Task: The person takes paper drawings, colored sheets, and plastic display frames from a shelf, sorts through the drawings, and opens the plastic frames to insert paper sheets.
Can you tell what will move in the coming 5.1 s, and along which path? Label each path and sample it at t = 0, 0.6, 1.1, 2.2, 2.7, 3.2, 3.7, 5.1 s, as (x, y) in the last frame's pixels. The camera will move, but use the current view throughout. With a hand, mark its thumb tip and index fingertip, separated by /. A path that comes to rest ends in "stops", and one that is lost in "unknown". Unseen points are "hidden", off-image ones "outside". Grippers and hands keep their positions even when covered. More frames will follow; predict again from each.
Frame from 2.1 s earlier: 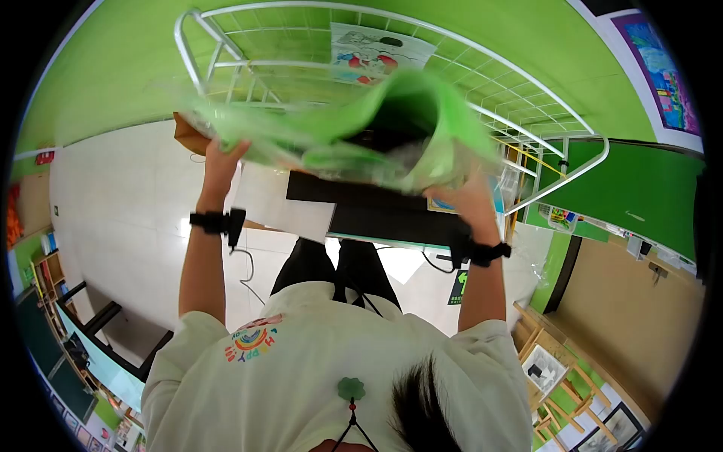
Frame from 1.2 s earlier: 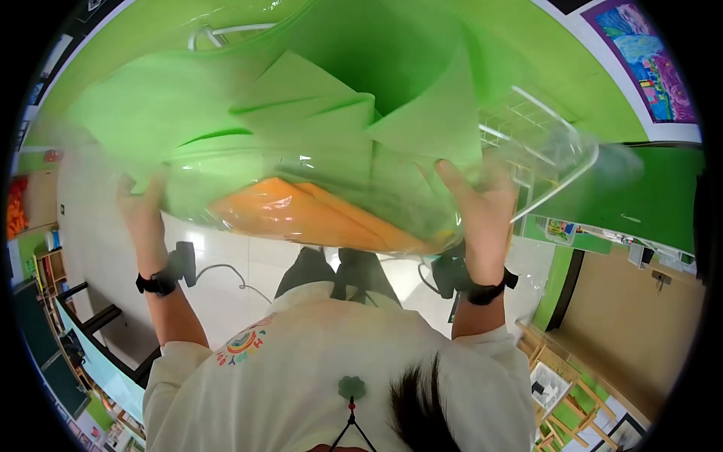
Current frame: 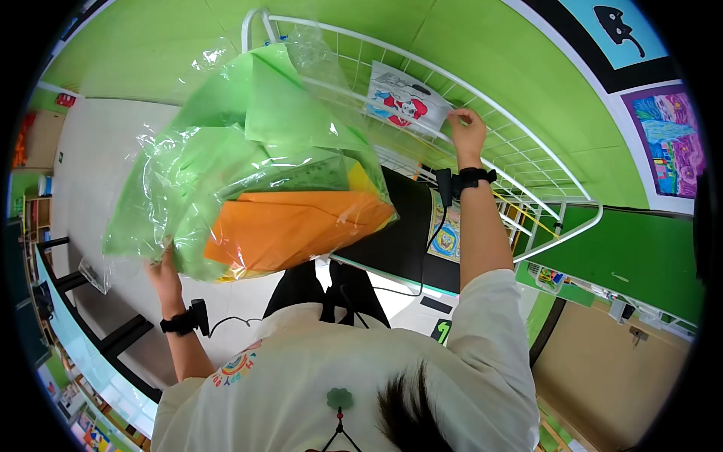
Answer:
plastic bag of green, orange and yellow sheets: (254, 175) (250, 180) (246, 203) (246, 196) (242, 204) (217, 225) (149, 258) (242, 233)
black-and-white sketch sheet: (409, 99) (414, 101) (405, 103) (465, 292) (460, 261) (459, 256) stops
red-haired mermaid cutout: (399, 107) (401, 111) (398, 109) (459, 286) (450, 240) (454, 230) (456, 221) (454, 209)
left hand: (166, 242)/(166, 234) (170, 242)/(172, 237) (175, 245)/(178, 243) (174, 228)/(175, 224) (176, 244)/(175, 238) (165, 283)/(163, 277) (143, 313)/(142, 307) (287, 239)/(296, 237)
right hand: (451, 113)/(457, 113) (441, 122)/(451, 125) (419, 112)/(432, 109) (435, 309)/(449, 300) (453, 273)/(445, 265) (447, 265)/(441, 266) (449, 262)/(444, 263) (460, 270)/(452, 264)

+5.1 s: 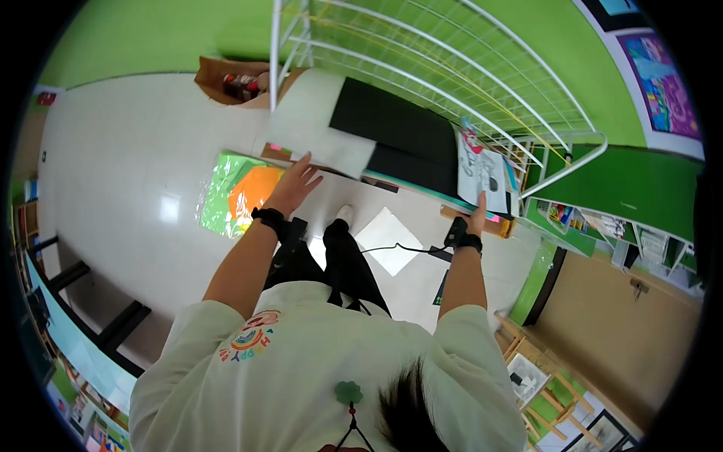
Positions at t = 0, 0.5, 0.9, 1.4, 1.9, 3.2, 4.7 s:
black-and-white sketch sheet: (482, 175) (481, 172) (487, 176) (487, 221) (456, 309) (379, 286) hidden
stack of large colored sheets: (386, 141) (405, 140) (406, 147) (398, 183) (354, 282) (332, 272) (360, 221)
left hand: (306, 157)/(313, 159) (340, 139)/(345, 143) (337, 138)/(338, 138) (318, 181)/(320, 176) (273, 264)/(281, 255) (302, 263)/(294, 261) (297, 203)/(293, 194)
right hand: (484, 191)/(473, 190) (478, 189)/(474, 188) (484, 193)/(480, 191) (482, 244)/(477, 238) (446, 331)/(447, 317) (373, 298)/(375, 292) (353, 223)/(355, 221)

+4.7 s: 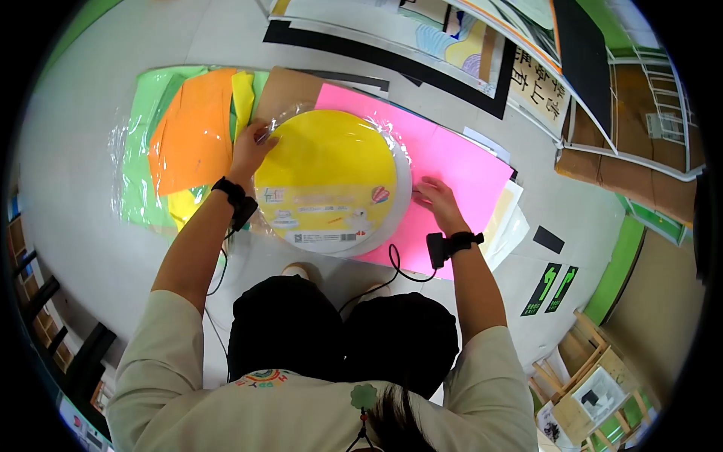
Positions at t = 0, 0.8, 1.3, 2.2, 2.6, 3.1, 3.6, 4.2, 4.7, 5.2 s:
packet of round yellow and white paper: (330, 181) (322, 196) (319, 208) (276, 213) stops
black-edged plastic display frames: hidden hidden hidden hidden hidden hidden hidden (368, 178) (353, 178) (358, 192)
left hand: (276, 142)/(267, 123) (262, 182)/(264, 168) (278, 176)/(279, 147) unknown
right hand: (421, 184)/(421, 180) (390, 185)/(400, 175) (394, 186)/(404, 171) unknown

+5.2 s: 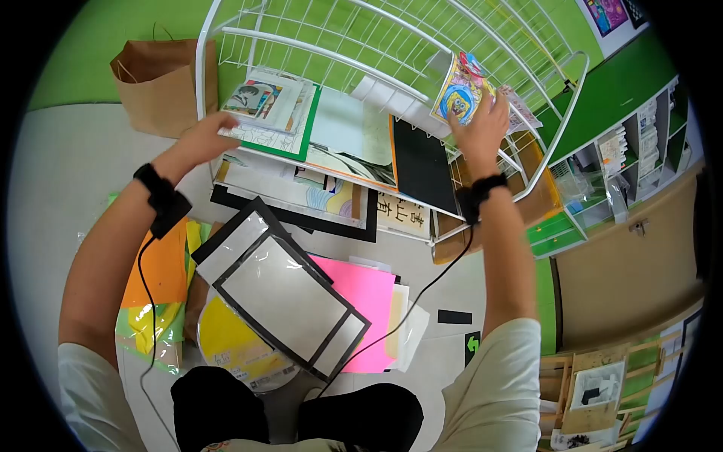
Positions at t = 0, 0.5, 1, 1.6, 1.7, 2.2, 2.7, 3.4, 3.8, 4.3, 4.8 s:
red-haired mermaid cutout: (471, 64) (474, 64) (424, 125) (331, 247) (338, 248) (324, 236) (296, 231) (289, 269) (290, 260) (292, 246) (288, 243)
colorful SpongeBob drawing: (465, 96) (479, 83) (421, 123) (327, 265) (330, 263) (302, 237) (274, 238) (275, 259) (269, 245) (285, 235) (283, 235)
handwritten note: (521, 111) (521, 111) (521, 111) (521, 111) (521, 111) (500, 108) (518, 73) (343, 246) (324, 231) (338, 230) (335, 228)
left hand: (233, 146)/(234, 128) (339, 279)/(332, 250) (270, 207)/(304, 213) (307, 242)/(310, 238) (312, 245)/(314, 239) (303, 250)/(298, 236) (279, 246)/(274, 238) (275, 296)/(278, 283) (286, 265)/(280, 260) (293, 253)/(289, 247) (294, 251)/(292, 243)
right hand: (453, 114)/(482, 89) (458, 75)/(465, 73) (411, 180)/(397, 159) (385, 260)/(368, 247) (387, 259)/(370, 247) (518, 118)/(517, 101) (525, 83)/(529, 72) (368, 268)/(379, 257) (348, 258)/(362, 248) (360, 256)/(379, 247) (362, 252)/(379, 244)

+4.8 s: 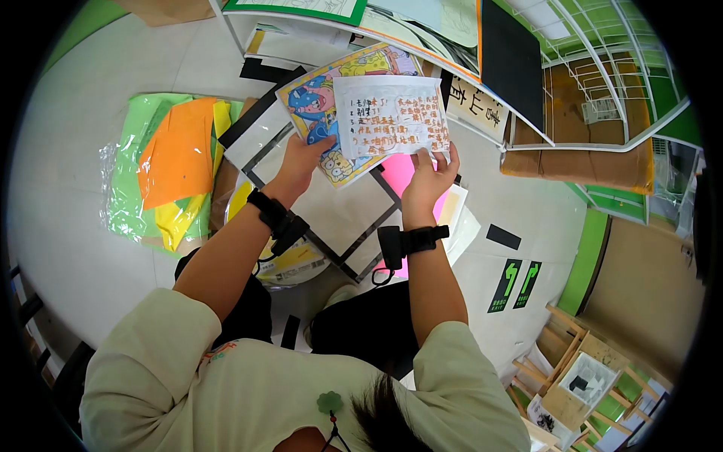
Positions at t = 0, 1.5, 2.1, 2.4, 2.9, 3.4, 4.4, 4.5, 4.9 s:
red-haired mermaid cutout: (325, 129) (361, 121) (412, 121) (399, 132) (417, 131) (418, 154) (347, 29) (338, 6) outside
colorful SpongeBob drawing: (325, 113) (356, 108) (355, 114) (365, 127) (379, 133) (381, 138) (324, 4) outside outside
handwritten note: (391, 116) (481, 226) (481, 226) (481, 226) (481, 226) (481, 226) hidden hidden hidden
left hand: (334, 139)/(333, 127) (329, 136)/(325, 123) (332, 141)/(332, 132) (346, 154)/(343, 140) (322, 152)/(325, 144) (313, 143)/(319, 135) (243, 76)/(245, 67) (240, 79)/(241, 69) (224, 81)/(229, 73)
right hand: (423, 151)/(447, 144) (476, 169)/(479, 168) (425, 142)/(427, 142) (414, 142)/(417, 139) (432, 141)/(438, 137) (434, 162)/(436, 160) (370, 39)/(370, 36) (360, 14)/(361, 14) outside

